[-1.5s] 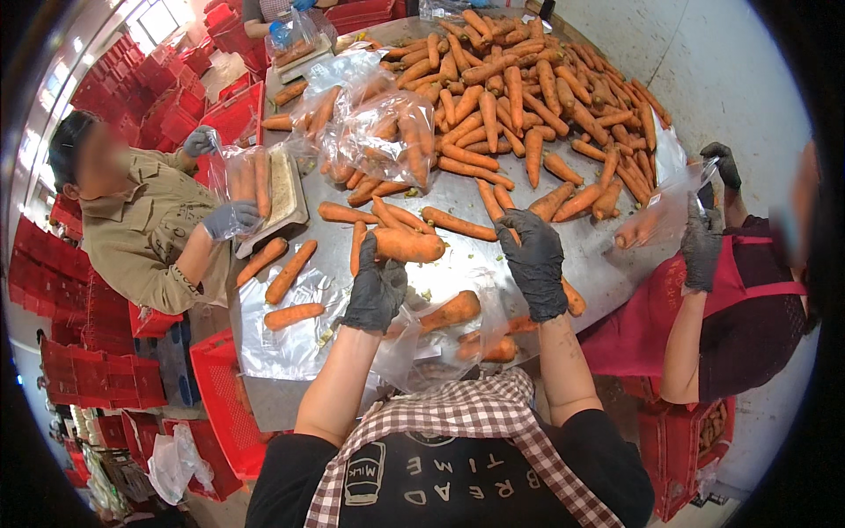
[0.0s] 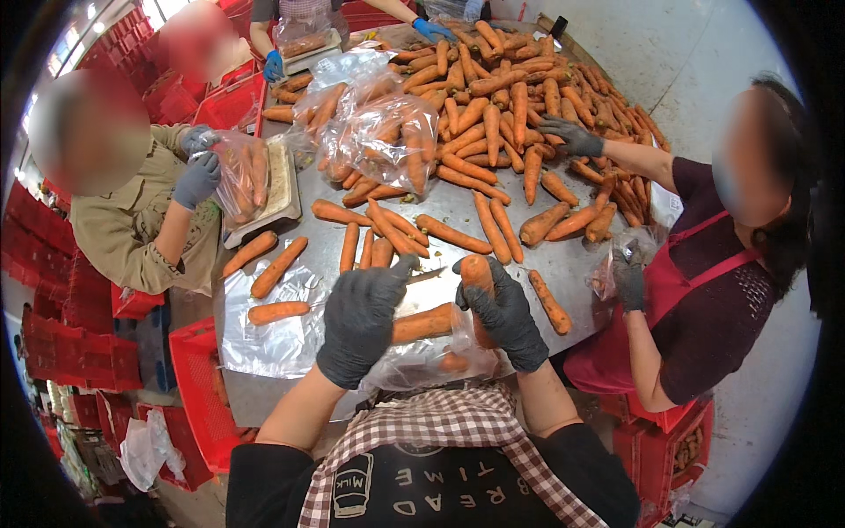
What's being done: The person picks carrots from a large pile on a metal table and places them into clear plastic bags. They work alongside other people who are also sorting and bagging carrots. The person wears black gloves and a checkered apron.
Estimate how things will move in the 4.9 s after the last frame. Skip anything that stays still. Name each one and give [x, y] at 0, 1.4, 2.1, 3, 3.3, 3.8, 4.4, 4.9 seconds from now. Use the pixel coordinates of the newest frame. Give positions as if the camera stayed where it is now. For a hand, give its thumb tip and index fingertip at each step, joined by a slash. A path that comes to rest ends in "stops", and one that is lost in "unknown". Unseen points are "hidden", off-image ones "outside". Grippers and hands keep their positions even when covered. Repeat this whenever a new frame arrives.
large thick carrot: [478, 288] [483, 254] [474, 256] [493, 268] [483, 273] [465, 271] [452, 283] [459, 273]
small knife: [421, 276] [456, 260] [453, 245] hidden hidden [313, 340] stops
left hand: [388, 290]/[403, 258] [439, 277]/[446, 255] [433, 259]/[437, 237] [319, 323]/[313, 309] [421, 306]/[415, 265] [462, 316]/[437, 285] [434, 292]/[443, 292] [461, 327]/[449, 300]
right hand: [466, 290]/[461, 270] [513, 250]/[475, 241] [506, 253]/[466, 245] [490, 280]/[502, 246] [475, 295]/[474, 250] [481, 248]/[459, 248] [486, 247]/[448, 235] [484, 251]/[447, 242]

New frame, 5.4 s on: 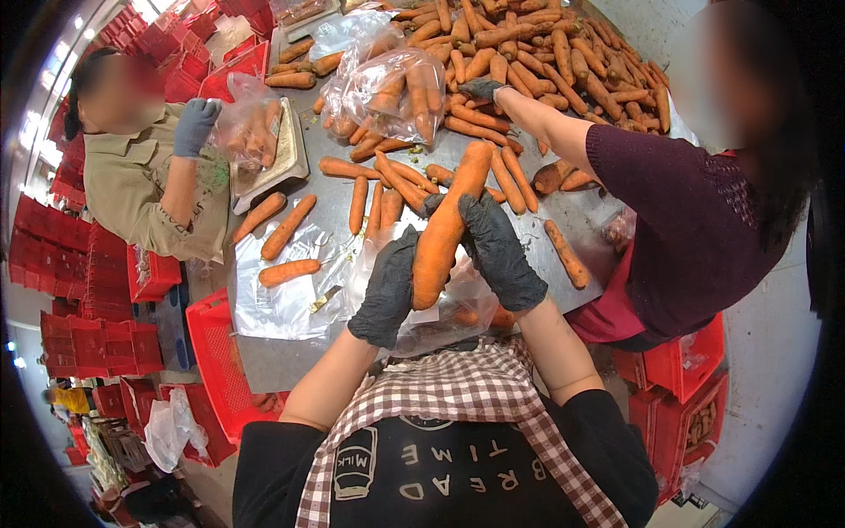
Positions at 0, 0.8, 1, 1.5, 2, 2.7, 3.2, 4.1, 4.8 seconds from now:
large thick carrot: [449, 224] [400, 215] [401, 244] [440, 279] [421, 271] [422, 268] [421, 276] [412, 258] [424, 245]
tapered orange carrot: hidden hidden hidden [438, 297] [416, 289] [436, 284] [402, 301] hidden hidden
clear plastic bag: [429, 304] [429, 304] [438, 298] [442, 285] [408, 271] [424, 261] [422, 273] [418, 280] [403, 289]
left hand: [442, 262]/[439, 244] [387, 231]/[412, 229] [433, 281]/[429, 254] [402, 308]/[402, 299] [344, 328]/[343, 328] [415, 317]/[420, 308] [468, 306]/[467, 296] [401, 233]/[401, 229] [447, 226]/[446, 224]
right hand: [461, 203]/[444, 183] [454, 235]/[464, 193] [480, 278]/[481, 242] [502, 282]/[492, 275] [513, 293]/[505, 277] [493, 298]/[482, 284] [492, 294]/[484, 276] [466, 275]/[467, 245] [443, 277]/[434, 261]

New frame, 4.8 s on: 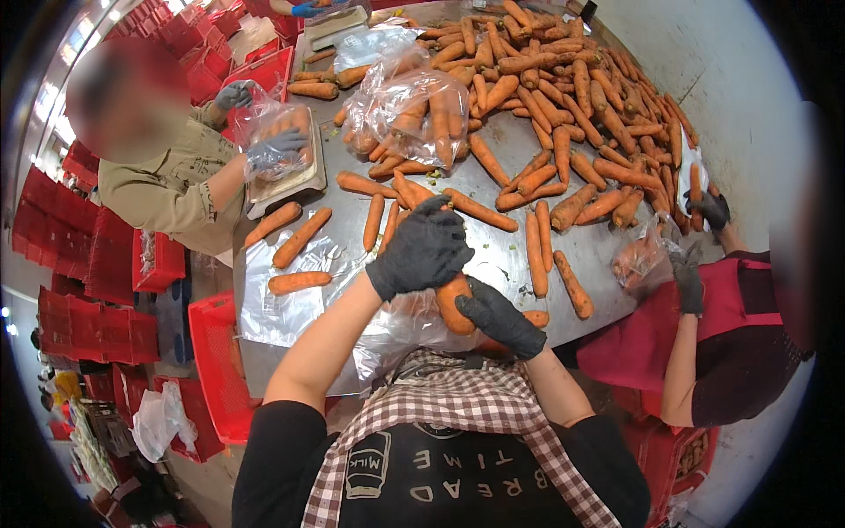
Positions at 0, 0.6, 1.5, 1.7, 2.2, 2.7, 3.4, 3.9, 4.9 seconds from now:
large thick carrot: [441, 271] [448, 234] [454, 238] [457, 237] [442, 235] [448, 308] [457, 272] stops
tapered orange carrot: hidden hidden hidden hidden [459, 306] [461, 329] [453, 293] [449, 302] [449, 302]
clear plastic bag: [416, 317] [416, 317] [416, 317] [416, 317] [462, 304] [446, 304] [414, 273] [452, 246] [432, 277]
left hand: [464, 253]/[463, 251] [454, 191]/[458, 202] [441, 219]/[457, 216] [453, 221]/[468, 218] [461, 230]/[452, 221] [438, 327]/[443, 319] [412, 298]/[418, 294] [303, 247]/[297, 242] [314, 274]/[311, 268]
right hand: [456, 302]/[447, 285] [451, 290]/[458, 266] [476, 278]/[467, 267] [484, 274]/[472, 267] [496, 266]/[486, 255] [501, 282]/[499, 258] [533, 257]/[534, 234] [524, 280]/[524, 237] [529, 274]/[522, 243]

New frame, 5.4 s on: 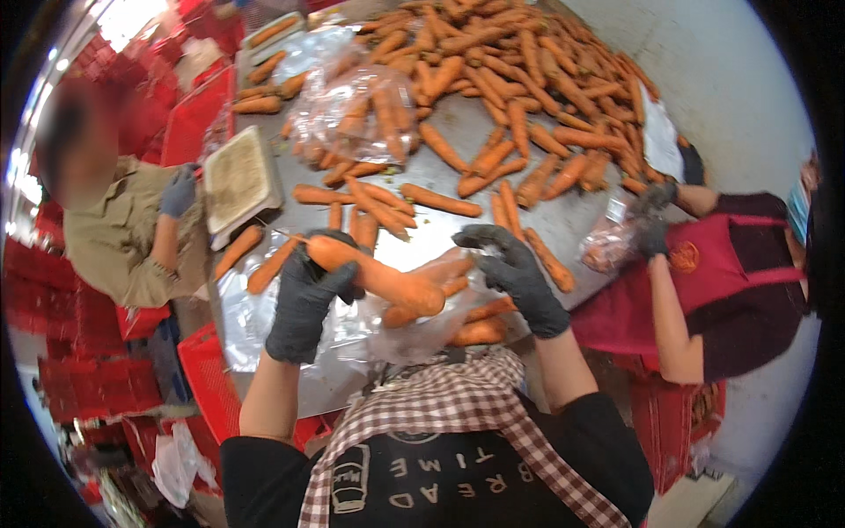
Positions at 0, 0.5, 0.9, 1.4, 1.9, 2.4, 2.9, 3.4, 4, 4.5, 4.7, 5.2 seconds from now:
large thick carrot: [442, 271] [453, 263] [453, 259] [419, 283] [422, 276] [399, 250] [373, 220] hidden hidden hidden hidden hidden
tapered orange carrot: [425, 302] [429, 301] [432, 299] [436, 298] [422, 300] [409, 276] [393, 246] hidden hidden hidden hidden hidden
short orange carrot: [376, 276] [444, 285] [456, 279] [451, 311] [443, 300] [416, 261] [382, 210] hidden hidden hidden hidden hidden
clear plastic bag: [429, 304] [452, 297] [444, 299] [429, 303] [420, 292] [435, 281] [373, 193] [304, 65] [300, 79] stops
clear plastic bag: hidden hidden hidden hidden hidden hidden [390, 323] [390, 323] [390, 323] [390, 323] [387, 318] [364, 295]
left hand: [356, 265]/[349, 249] [431, 281]/[434, 269] [433, 276]/[436, 262] [330, 302]/[336, 278] [356, 345]/[361, 344] [406, 320]/[416, 307] [316, 303]/[307, 285] [316, 307]/[311, 298] [307, 332]/[294, 328] [359, 328]/[337, 313] [359, 329]/[350, 326] [359, 331]/[353, 327]
right hand: [480, 260]/[468, 236] [487, 260]/[476, 237] [482, 261]/[470, 241] [479, 277]/[466, 258] [495, 244]/[482, 229] [420, 326]/[409, 295] [358, 70]/[347, 72] [301, 35]/[295, 33] [348, 107]/[342, 99] [431, 286]/[423, 282] [438, 300]/[438, 285] [399, 304]/[387, 294]

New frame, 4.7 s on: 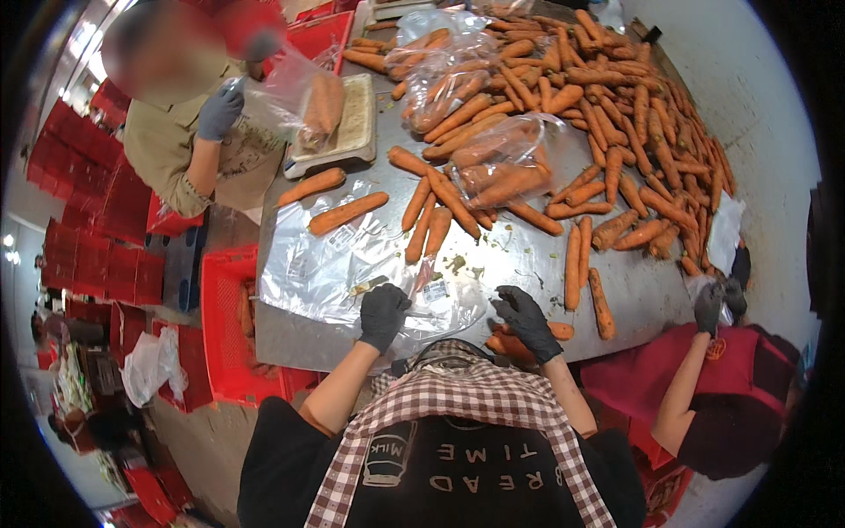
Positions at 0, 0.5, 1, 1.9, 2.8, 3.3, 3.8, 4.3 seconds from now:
clear plastic bag: [438, 304] [447, 277] [481, 295] [502, 271] [481, 283] [485, 313] [513, 315] [494, 311]
left hand: [410, 305]/[402, 299] [432, 309]/[429, 304] [460, 298]/[461, 291] [466, 248]/[462, 248] [415, 254]/[414, 256] [466, 284]/[470, 253] [451, 312]/[471, 312] [424, 318]/[430, 295]
right hand: [498, 304]/[500, 290] [464, 295]/[453, 281] [473, 284]/[468, 270] [588, 234]/[558, 234] [536, 273]/[534, 277] [484, 273]/[492, 266] [557, 264]/[556, 260] [598, 242]/[598, 251]

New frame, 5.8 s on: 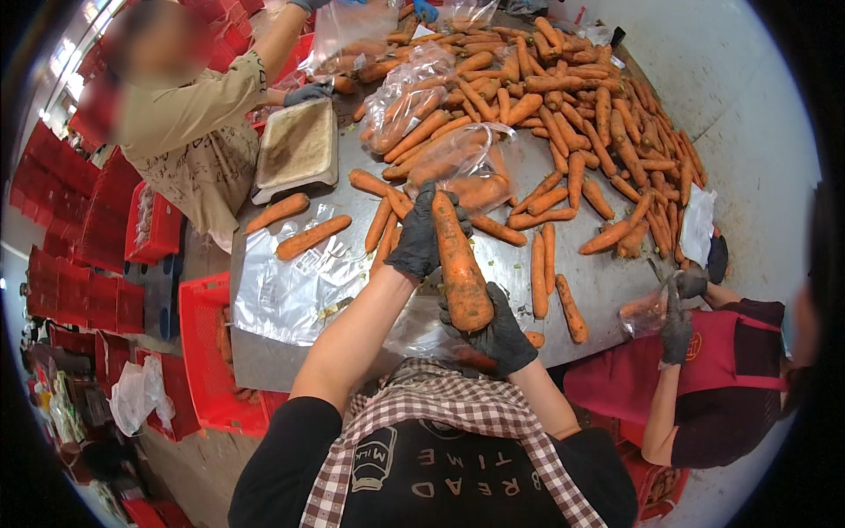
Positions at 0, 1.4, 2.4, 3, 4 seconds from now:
dirt-stained thick carrot: [459, 264] [393, 315] [419, 293] [424, 295] [455, 330]
clear plastic bag: [422, 330] [422, 330] [422, 330] [422, 330] [481, 322]
left hand: [429, 182]/[449, 197] [394, 250]/[418, 260] [387, 251]/[412, 245] [429, 278]/[426, 263] [431, 335]/[432, 319]
right hand: [489, 284]/[456, 282] [428, 317]/[425, 306] [487, 299]/[471, 304] [503, 303]/[520, 285] [540, 343]/[547, 323]

